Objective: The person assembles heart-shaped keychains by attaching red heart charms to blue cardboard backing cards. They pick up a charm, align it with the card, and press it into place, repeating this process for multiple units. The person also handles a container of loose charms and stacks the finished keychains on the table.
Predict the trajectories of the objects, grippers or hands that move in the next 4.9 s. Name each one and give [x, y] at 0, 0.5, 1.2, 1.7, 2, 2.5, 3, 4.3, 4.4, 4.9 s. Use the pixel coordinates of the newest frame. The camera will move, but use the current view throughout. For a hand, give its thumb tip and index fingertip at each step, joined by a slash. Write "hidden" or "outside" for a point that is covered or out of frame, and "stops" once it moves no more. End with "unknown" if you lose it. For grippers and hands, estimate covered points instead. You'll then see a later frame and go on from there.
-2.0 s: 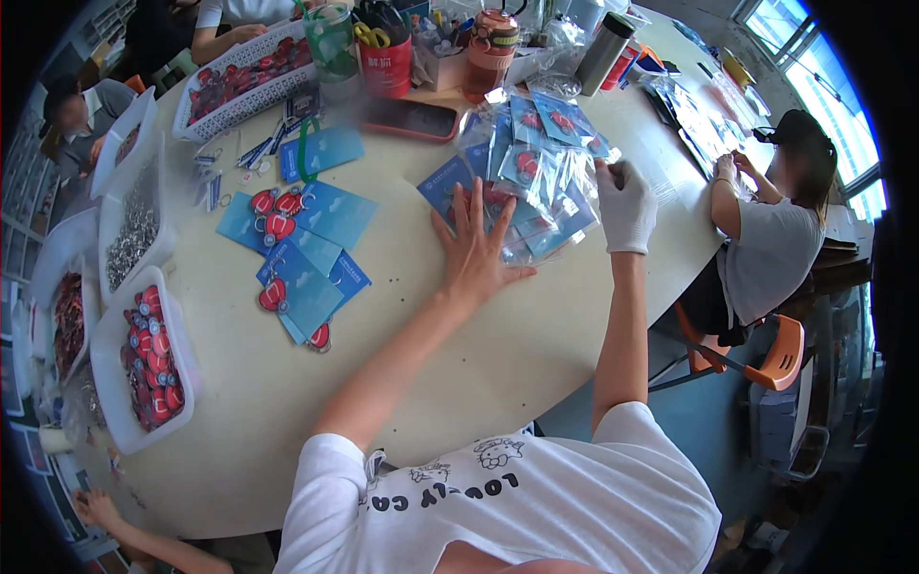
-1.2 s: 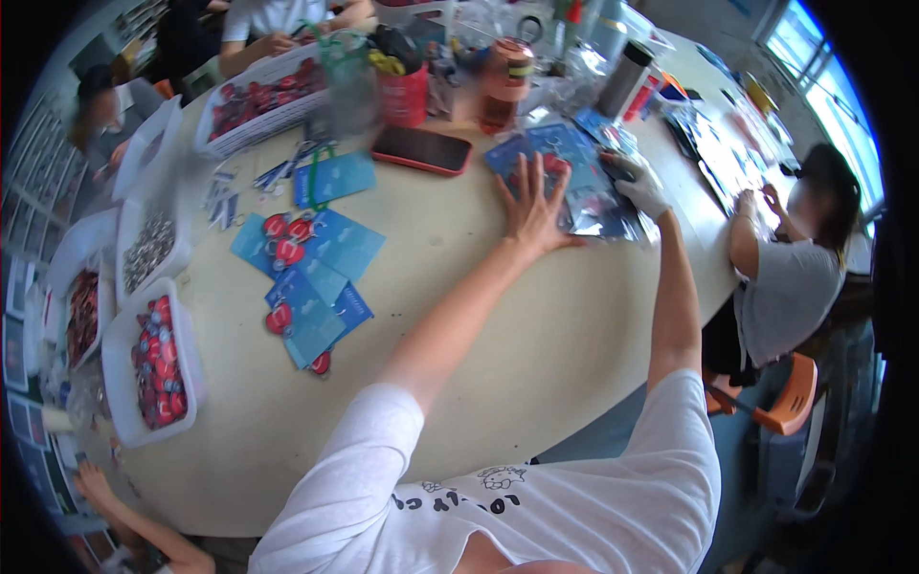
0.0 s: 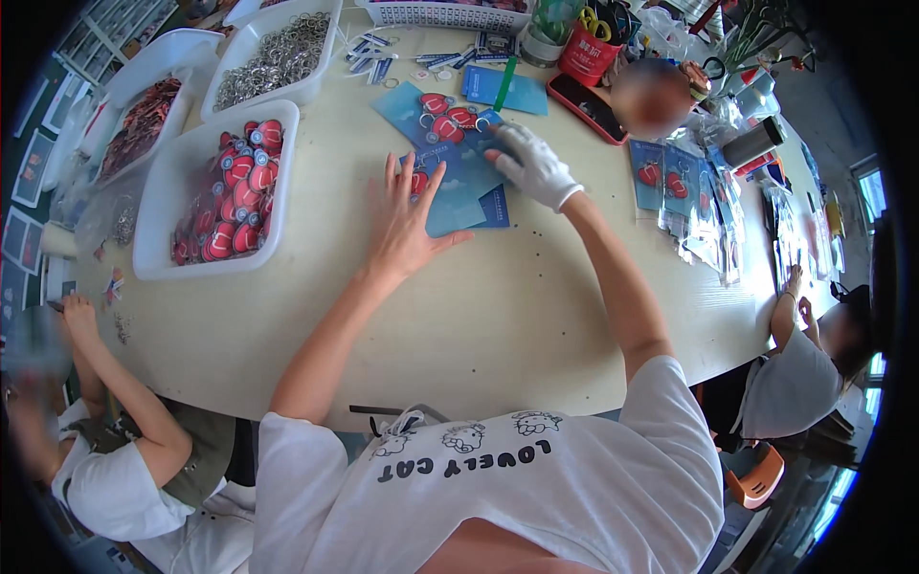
pile of blue cards with heart keychains: [449, 161] [446, 159] [459, 171] [459, 171] [459, 171] [459, 171] [457, 160] [495, 129] stops
stack of blue backing cards: [505, 90] [489, 87] [514, 98] [484, 51] [423, 84] [394, 192] [334, 180] [353, 165] [357, 164] [394, 174]
green plastic strap loop: [505, 83] [502, 78] [511, 89] [546, 72] [603, 35] [622, 139] [390, 250] [484, 70] [539, 60] [520, 41]
left hand: [467, 237]/[439, 162] [442, 135]/[412, 102] [491, 120]/[491, 73] [461, 81]/[448, 28] [434, 142]/[404, 94] [412, 239]/[403, 186] [361, 204]/[340, 178] [386, 196]/[352, 165] [393, 199]/[359, 165] [416, 223]/[384, 177]
right hand: [490, 166]/[490, 135] [489, 113]/[495, 68] [511, 118]/[509, 68] [556, 78]/[555, 49] [631, 31]/[615, 26] [638, 91]/[624, 96] [425, 253]/[397, 242] [496, 64]/[483, 55] [533, 28]/[520, 22] [542, 9]/[526, 0]

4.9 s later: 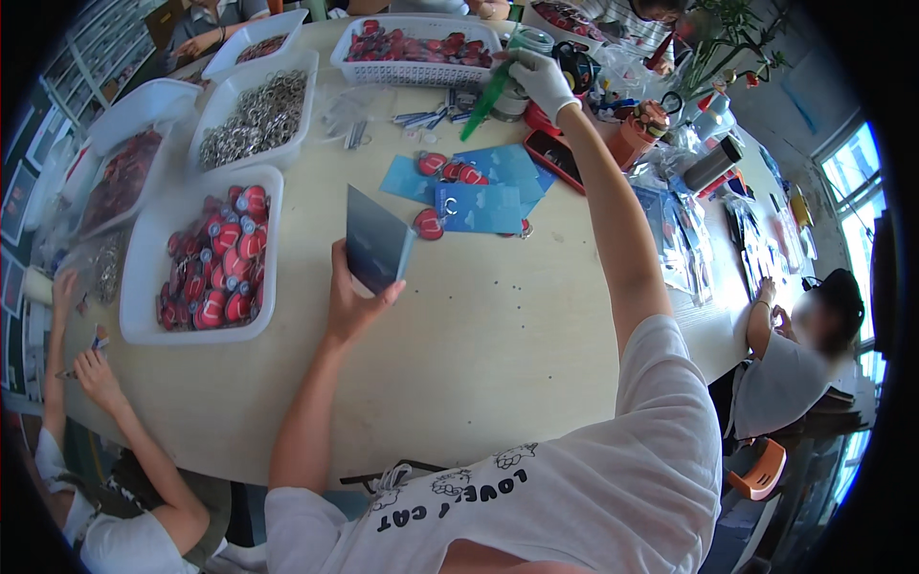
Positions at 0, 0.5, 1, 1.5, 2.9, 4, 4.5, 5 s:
stack of blue backing cards: [378, 241] [463, 344] stops
green plastic strap loop: [487, 99] [580, 116] [495, 228] [469, 198] [518, 39] [530, 46] [508, 71] [508, 71]
left hand: [401, 287]/[367, 243] [456, 375]/[436, 287] [471, 206]/[488, 223] [459, 181]/[474, 175] [506, 48]/[523, 29] [496, 28]/[505, 25] [489, 66]/[498, 56] [154, 310]/[150, 306]
right hand: [506, 65]/[491, 57] [592, 61]/[563, 59] [555, 181]/[525, 169] [482, 227]/[480, 202] [525, 38]/[522, 36] [522, 32]/[515, 32] [554, 34]/[544, 25] [381, 171]/[365, 153]

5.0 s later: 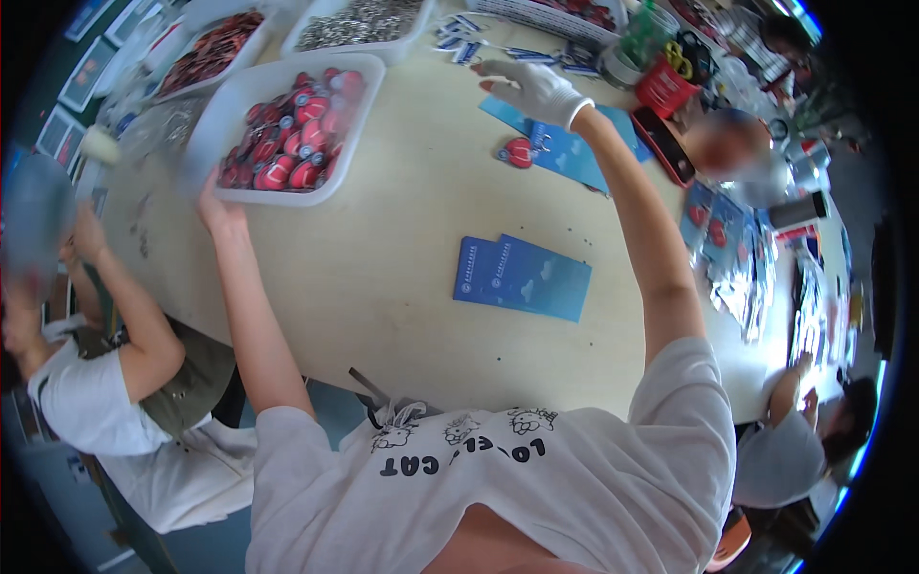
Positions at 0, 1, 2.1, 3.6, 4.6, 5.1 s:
white plastic tub: [284, 129] [274, 107] [265, 99] [270, 92] [270, 96] [270, 73]
heap of red heart keychains: [292, 133] [297, 120] [328, 137] [380, 157] [372, 162] [385, 176]
left hand: [219, 165]/[217, 162] [242, 157]/[180, 124] [238, 155]/[180, 130] [230, 145]/[172, 122] [276, 160]/[229, 149] [295, 163]/[242, 137]
right hand: [493, 90]/[482, 70] [356, 135]/[356, 62] [365, 120]/[371, 76] [435, 124]/[436, 103] [448, 145]/[437, 121] [368, 109]/[387, 67]

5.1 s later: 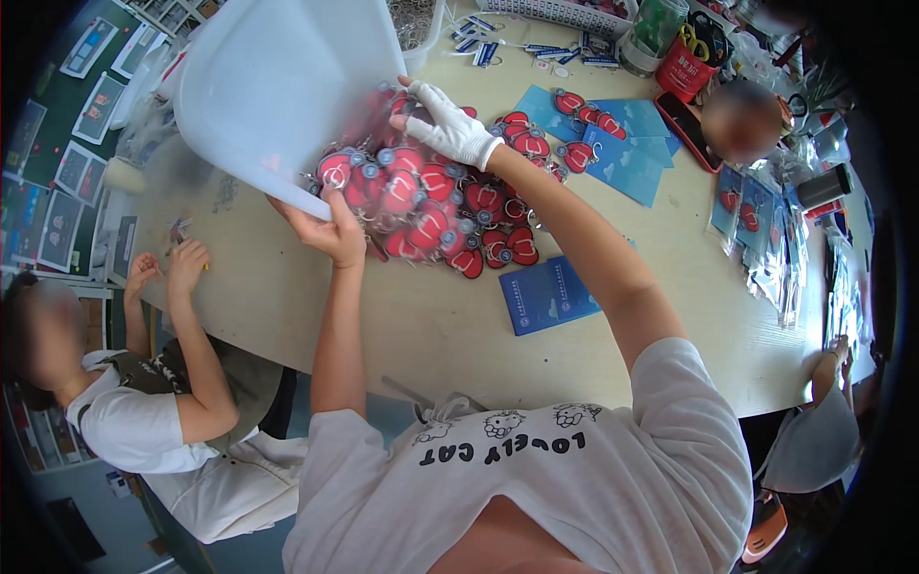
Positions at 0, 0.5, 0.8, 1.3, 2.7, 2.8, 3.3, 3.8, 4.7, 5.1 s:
pile of blue cards with heart keychains: [610, 141] [610, 141] [610, 141] [610, 141] [596, 135] [596, 137] [624, 166] [673, 240] stops
stack of blue backing cards: [549, 296] [549, 296] [549, 296] [549, 296] [549, 296] [549, 296] [549, 296] [549, 296] [585, 324] [576, 338]
white plastic tub: [292, 100] [306, 74] [245, 80] [226, 86] [317, 29] [316, 36] [344, 51] stops
heap of red heart keychains: [424, 194] [435, 202] [446, 185] [446, 185] [446, 185] [446, 185] [446, 185] [439, 185] [443, 193] [443, 193]
left hand: [330, 187]/[273, 167] [328, 195]/[292, 190] [290, 186]/[240, 176] [269, 186]/[215, 179] [298, 43]/[273, 64] [291, 43]/[285, 47] [577, 189]/[598, 167] [532, 206]/[564, 189] [542, 396]/[571, 313] [543, 393]/[563, 307]
right hand: [396, 125]/[407, 80] [412, 126]/[413, 93] [411, 124]/[413, 95] [391, 81]/[390, 69] [585, 145]/[578, 113] [609, 150]/[611, 104] [616, 178]/[625, 120] [620, 241]/[624, 180] [646, 316]/[656, 237] [642, 285]/[643, 244]

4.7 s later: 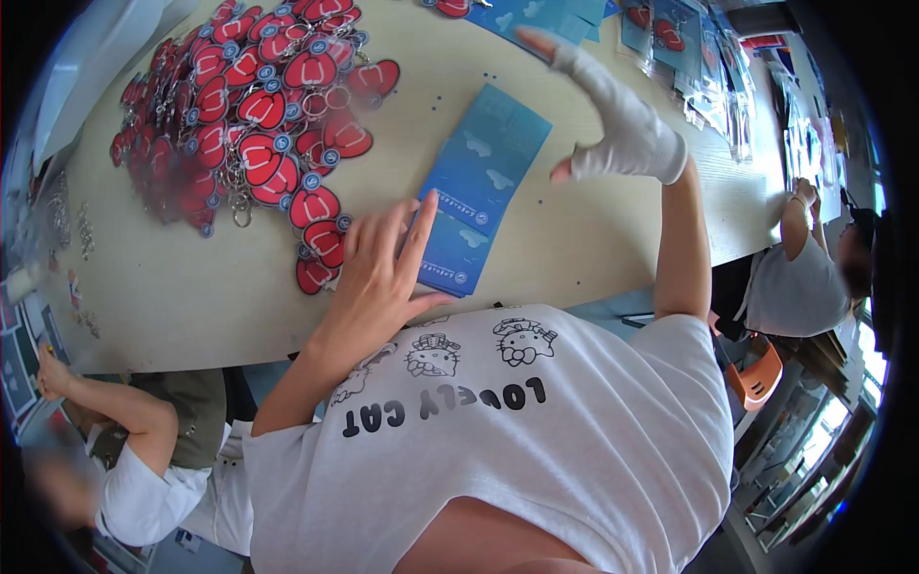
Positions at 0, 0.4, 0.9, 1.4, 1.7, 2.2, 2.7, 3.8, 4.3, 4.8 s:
stack of blue backing cards: [471, 198] [463, 219] [454, 229] [461, 239] [477, 270] [497, 222] [500, 188] [430, 204] stops
blue backing card: hidden hidden hidden hidden hidden hidden hidden [481, 213] [510, 215] [482, 194]
left hand: [444, 302]/[434, 194] [444, 297]/[421, 190] [447, 295]/[411, 184] [447, 294]/[425, 185] [444, 301]/[434, 200] [467, 227]/[478, 169] [378, 211]/[344, 161] [449, 189]/[432, 162] [445, 191]/[438, 162] [453, 189]/[441, 172]
right hand: [546, 171]/[526, 63] [533, 130]/[521, 80] [597, 126]/[573, 98] [485, 213]/[432, 166] [524, 249]/[508, 216] [534, 218]/[529, 192] [513, 186]/[524, 139] [520, 211]/[522, 196] [552, 193]/[550, 202] [524, 188]/[523, 184]

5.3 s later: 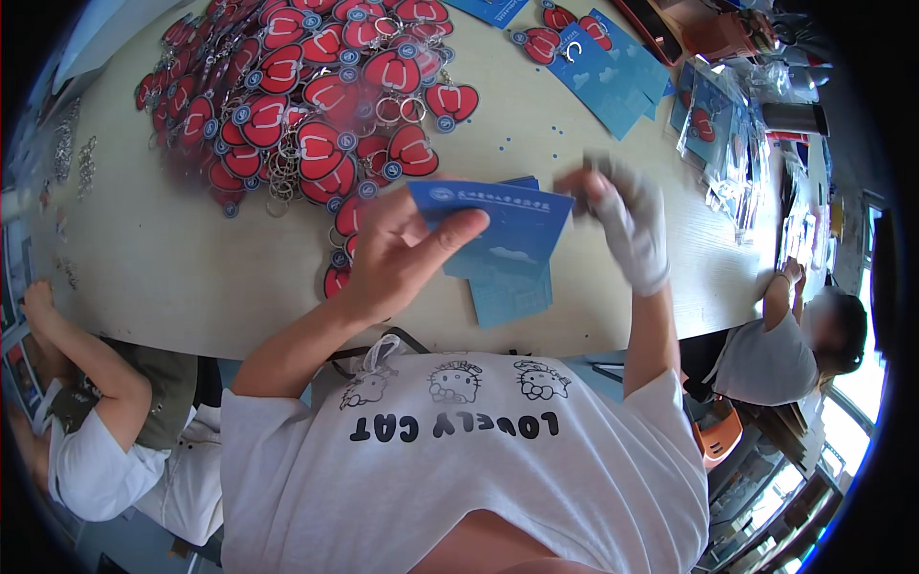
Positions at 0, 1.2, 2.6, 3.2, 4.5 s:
blue backing card: [491, 232] [454, 9] [534, 80] [533, 103] [607, 88]
red heart keychain: [451, 102] [491, 91] [532, 120] [525, 157] [599, 113]
blue backing card: [510, 284] [510, 284] [510, 284] [510, 284] [525, 233]
left hand: [478, 233]/[487, 211] outside [533, 38]/outside [524, 41]/outside [386, 26]/[382, 12]
right hand: [580, 175]/[565, 183] [538, 76]/[533, 72] [578, 67]/[575, 32] [564, 80]/[570, 27] [557, 182]/[547, 167]

